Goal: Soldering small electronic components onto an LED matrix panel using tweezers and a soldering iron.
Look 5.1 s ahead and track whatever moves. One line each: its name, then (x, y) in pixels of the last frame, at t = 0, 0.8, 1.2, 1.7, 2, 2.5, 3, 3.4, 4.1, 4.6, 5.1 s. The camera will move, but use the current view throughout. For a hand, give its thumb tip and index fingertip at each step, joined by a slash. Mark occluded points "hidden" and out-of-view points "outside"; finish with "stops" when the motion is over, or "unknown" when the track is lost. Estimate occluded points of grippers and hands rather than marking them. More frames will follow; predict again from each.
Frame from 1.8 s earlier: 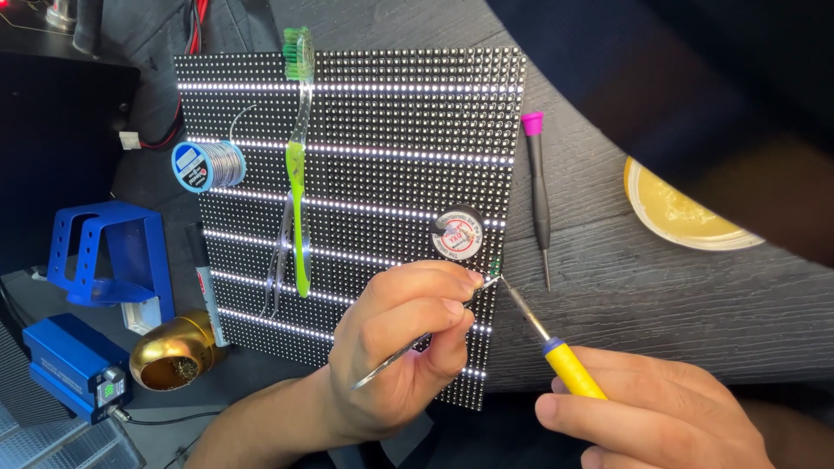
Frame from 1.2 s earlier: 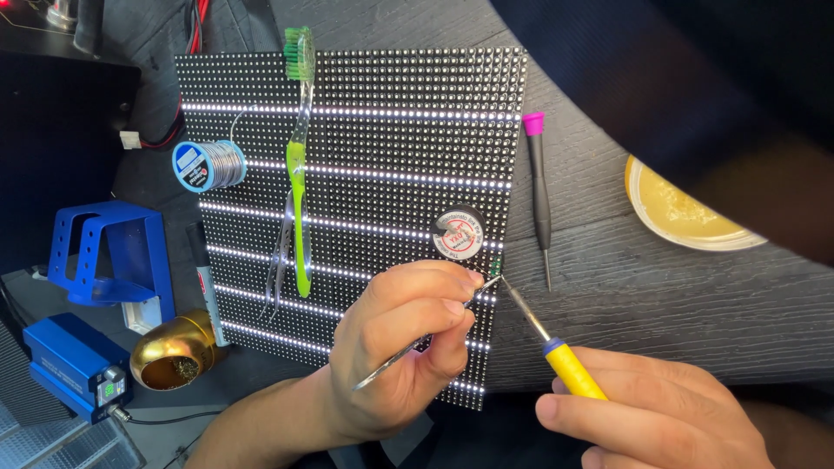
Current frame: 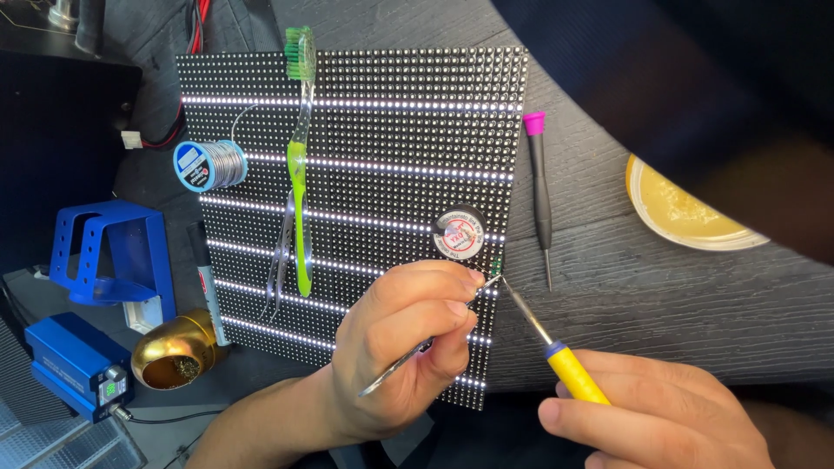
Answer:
black curved-tip tweezers: (425, 343) (434, 347) (431, 350) (442, 354) (446, 357) (451, 356) stops
left hand: (460, 330)/(455, 315) (466, 335)/(460, 313) (464, 335)/(458, 314) (473, 338)/(472, 317) (473, 341)/(479, 314) (479, 339)/(478, 314) (477, 337)/(482, 314) (479, 341)/(478, 314) (475, 343)/(481, 315) (476, 350)/(478, 315) (474, 343)/(480, 312)
right hand: (594, 460)/(559, 410) (604, 465)/(567, 412) (603, 463)/(567, 411) (593, 457)/(562, 410) (581, 448)/(560, 404) (577, 441)/(556, 400) (573, 440)/(556, 400) (576, 441)/(557, 400) (578, 443)/(560, 402) (571, 439)/(554, 399) (570, 435)/(552, 396)

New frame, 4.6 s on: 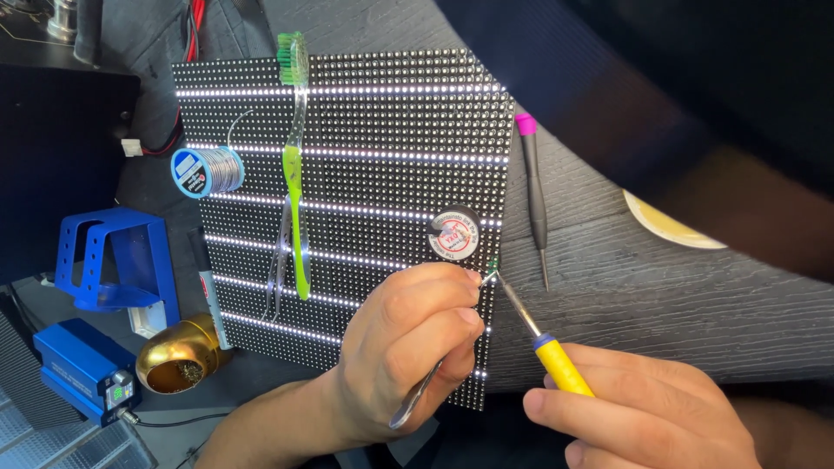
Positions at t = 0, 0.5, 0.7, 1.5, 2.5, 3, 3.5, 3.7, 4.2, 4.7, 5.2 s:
black curved-tip tweezers: (440, 360) (442, 359) (442, 359) (444, 357) (445, 357) (442, 359) (433, 355) (432, 354) (426, 356) (423, 356) (429, 350)
left hand: (465, 352)/(467, 317) (462, 345)/(469, 314) (463, 338)/(467, 317) (467, 333)/(470, 317) (467, 334)/(470, 314) (468, 336)/(467, 317) (457, 335)/(458, 317) (457, 333)/(458, 317) (451, 332)/(451, 316) (450, 334)/(448, 319) (456, 331)/(454, 311)
right hand: (566, 440)/(548, 400) (566, 436)/(547, 397) (565, 437)/(547, 399) (565, 436)/(547, 398) (572, 444)/(550, 402) (574, 442)/(551, 400) (581, 452)/(554, 403) (583, 457)/(569, 428) outside/(594, 468) (591, 466)/(587, 453) outside

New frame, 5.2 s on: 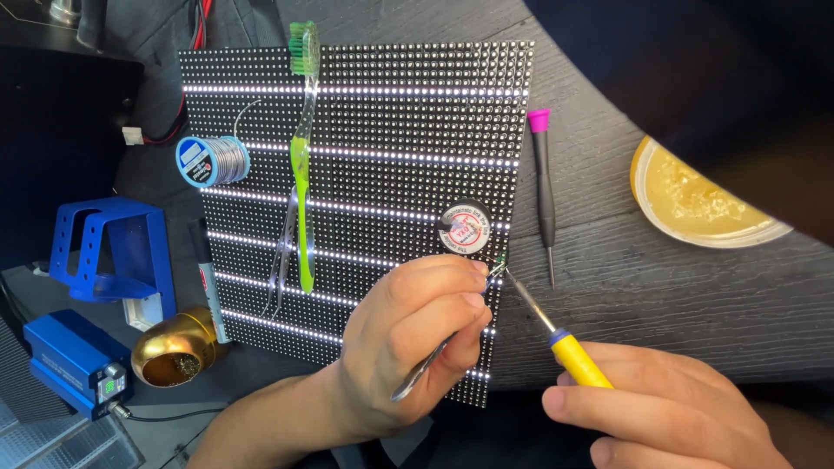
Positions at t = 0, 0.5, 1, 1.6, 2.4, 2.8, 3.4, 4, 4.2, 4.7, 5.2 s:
right hand: (605, 465)/(605, 465) (606, 465)/(611, 466) (606, 460)/(608, 464) (602, 459)/(607, 461) (597, 448)/(572, 398) (596, 451)/(567, 398) (592, 448)/(567, 400) (584, 446)/(561, 399) (583, 448)/(561, 399) (582, 445)/(559, 399) (597, 451)/(570, 400)

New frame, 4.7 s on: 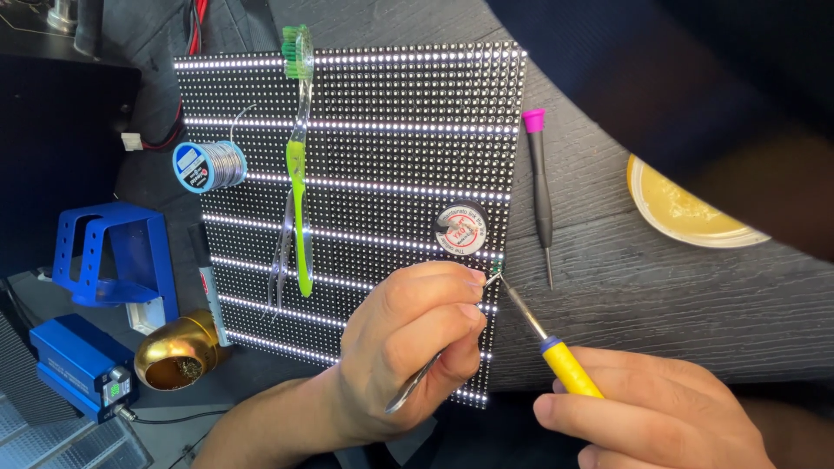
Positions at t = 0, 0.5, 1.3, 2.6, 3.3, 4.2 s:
yellow and blue soldering iron: (572, 371) (580, 373) (574, 371) (573, 371) (591, 374) (792, 388)
black curved-tip tweezers: (439, 352) (438, 352) (439, 351) (443, 351) (444, 352) (297, 369)
left hand: (471, 339)/(470, 316) (469, 334)/(468, 313) (470, 337)/(469, 315) (473, 334)/(471, 316) (474, 333)/(472, 314) (318, 360)/(361, 317)
right hand: (577, 448)/(553, 402) (593, 454)/(565, 403) (580, 449)/(556, 402) (578, 447)/(555, 401) (611, 460)/(572, 403) outside

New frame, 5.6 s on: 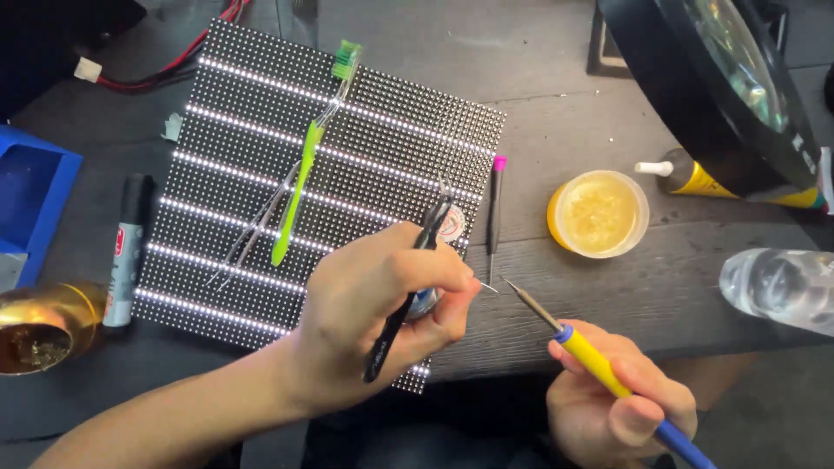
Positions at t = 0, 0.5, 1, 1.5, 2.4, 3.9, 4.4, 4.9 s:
yellow and blue soldering iron: (602, 369) (563, 351) (569, 357) (568, 357) (564, 357) (563, 350) (589, 369) (614, 388)
black curved-tip tweezers: (408, 289) (413, 262) (412, 262) (410, 262) (409, 262) (405, 258) (537, 285) (475, 299)
blue spool of solder wire: (420, 300) (423, 280) (420, 282) (417, 285) (416, 285) (414, 283) (555, 278) (472, 290)
left hand: (461, 279)/(462, 280) (466, 258)/(448, 260) (459, 256)/(443, 262) (455, 256)/(438, 263) (452, 253)/(434, 262) (446, 246)/(430, 255) (570, 298)/(563, 288) (509, 296)/(498, 292)
right hand: (648, 415)/(629, 374) (583, 377)/(582, 369) (607, 388)/(596, 369) (607, 390)/(595, 371) (602, 389)/(591, 371) (603, 382)/(589, 362) unknown

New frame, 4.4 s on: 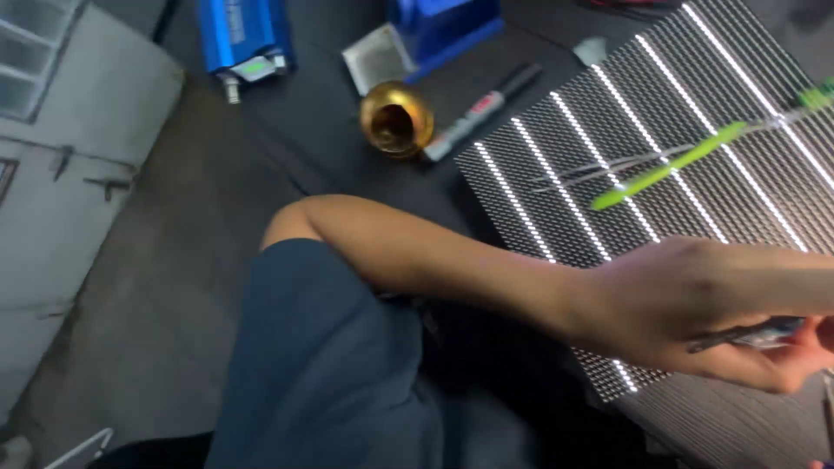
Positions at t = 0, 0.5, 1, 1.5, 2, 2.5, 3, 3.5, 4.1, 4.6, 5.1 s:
yellow and blue soldering iron: (729, 416) (754, 442) (728, 456) (711, 450) (707, 446) (705, 444) (742, 435) (743, 402) (683, 370) (666, 370) (645, 374)
black curved-tip tweezers: (743, 334) (676, 339) (603, 346) (599, 344) (594, 343) (594, 345) (460, 147) (575, 199) (615, 305) (619, 288) (617, 282)
blue spool of solder wire: (774, 332) (668, 319) (565, 330) (567, 337) (569, 337) (566, 338) (424, 88) (443, 102) stops
left hand: (783, 358)/(801, 352) (739, 352)/(741, 350) (665, 344)/(666, 356) (652, 348)/(659, 359) (646, 347)/(653, 357) (652, 344)/(653, 356) (499, 121)/(516, 103) (660, 160)/(603, 74) (648, 309)/(643, 303) (626, 285)/(637, 271) (621, 273)/(635, 266)

